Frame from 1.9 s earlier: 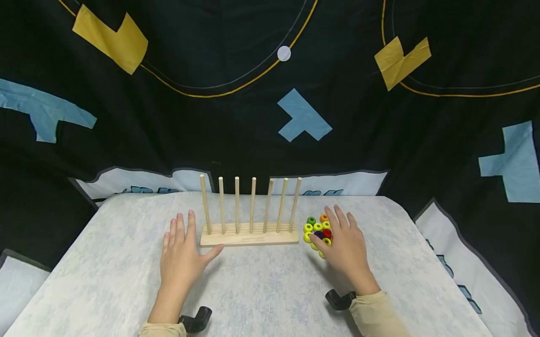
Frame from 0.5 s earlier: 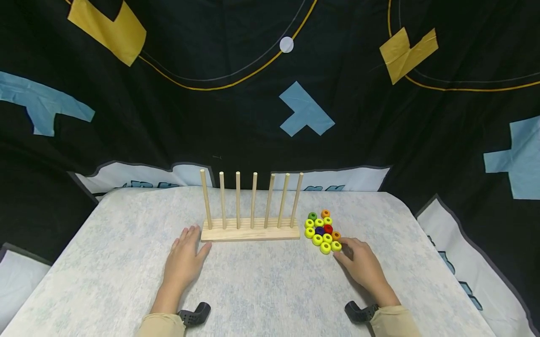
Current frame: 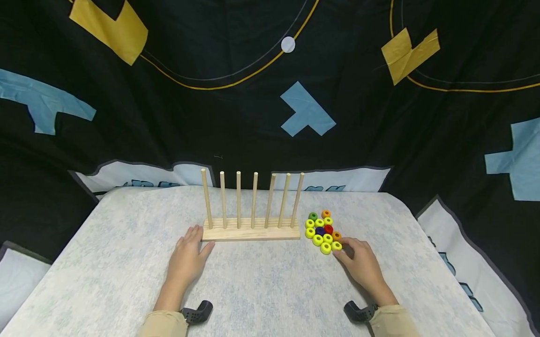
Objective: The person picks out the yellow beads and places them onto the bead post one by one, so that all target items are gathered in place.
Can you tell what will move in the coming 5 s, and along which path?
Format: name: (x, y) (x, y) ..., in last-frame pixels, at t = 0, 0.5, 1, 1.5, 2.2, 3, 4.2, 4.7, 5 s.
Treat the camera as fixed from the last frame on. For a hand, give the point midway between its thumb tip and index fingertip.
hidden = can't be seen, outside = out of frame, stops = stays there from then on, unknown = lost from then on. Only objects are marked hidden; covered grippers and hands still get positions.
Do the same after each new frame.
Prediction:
yellow bead: (337, 246) (338, 245) (329, 239) (301, 230) (269, 228) (237, 218) (230, 167) (219, 158) (211, 161)
right hand: (329, 244) (330, 243) (320, 239) (294, 229) (260, 228) (229, 219) (223, 166) (213, 158) (205, 161)

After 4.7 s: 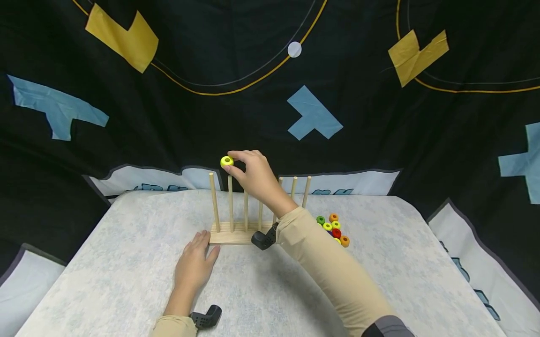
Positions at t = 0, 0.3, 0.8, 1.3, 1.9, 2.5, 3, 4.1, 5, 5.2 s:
yellow bead: (226, 162) (218, 164) (211, 168) (218, 230) stops
right hand: (221, 161) (213, 164) (206, 168) (206, 171) (225, 166) (250, 186) (254, 219) (332, 241) (327, 251) (326, 251)

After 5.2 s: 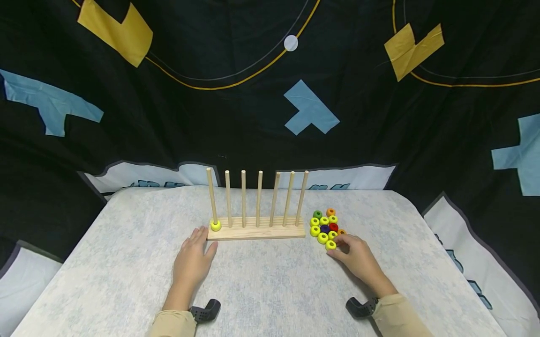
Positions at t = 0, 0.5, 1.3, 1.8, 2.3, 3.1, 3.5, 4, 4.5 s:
yellow bead: (331, 245) (331, 246) (299, 243) (269, 231) (259, 209) (248, 178) (244, 166) (232, 157) (215, 160)
right hand: (323, 246) (322, 245) (290, 244) (262, 232) (251, 210) (242, 180) (239, 168) (226, 158) (211, 160)

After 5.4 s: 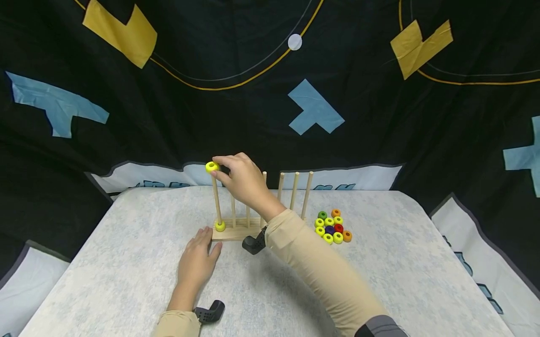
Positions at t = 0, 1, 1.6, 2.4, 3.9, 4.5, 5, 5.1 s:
yellow bead: (212, 167) (220, 222) stops
right hand: (207, 167) (223, 185) (238, 213) (275, 232) (331, 234) stops

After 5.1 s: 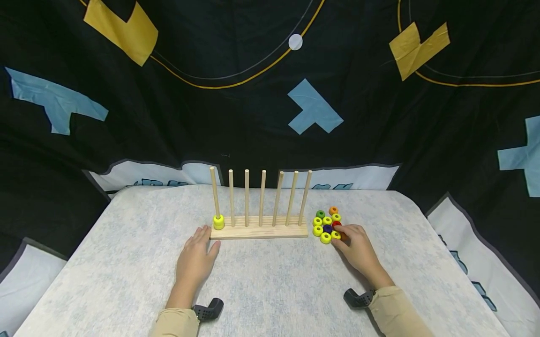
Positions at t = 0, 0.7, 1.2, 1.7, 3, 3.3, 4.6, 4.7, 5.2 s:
yellow bead: (336, 235) (329, 233) (311, 237) (287, 236) (265, 198) (263, 185) (244, 161) (241, 160) (225, 161)
right hand: (326, 232) (319, 230) (301, 235) (278, 235) (257, 199) (256, 185) (236, 160) (233, 159) (218, 160)

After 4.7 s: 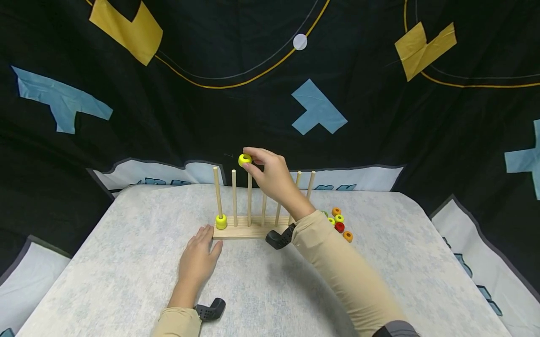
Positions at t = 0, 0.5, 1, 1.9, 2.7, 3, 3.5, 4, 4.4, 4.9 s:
yellow bead: (245, 160) (229, 161) (215, 163) (221, 214) stops
right hand: (237, 159) (221, 160) (208, 162) (215, 167) (236, 208) (241, 219) (254, 238) (284, 231) (306, 229) (318, 233)

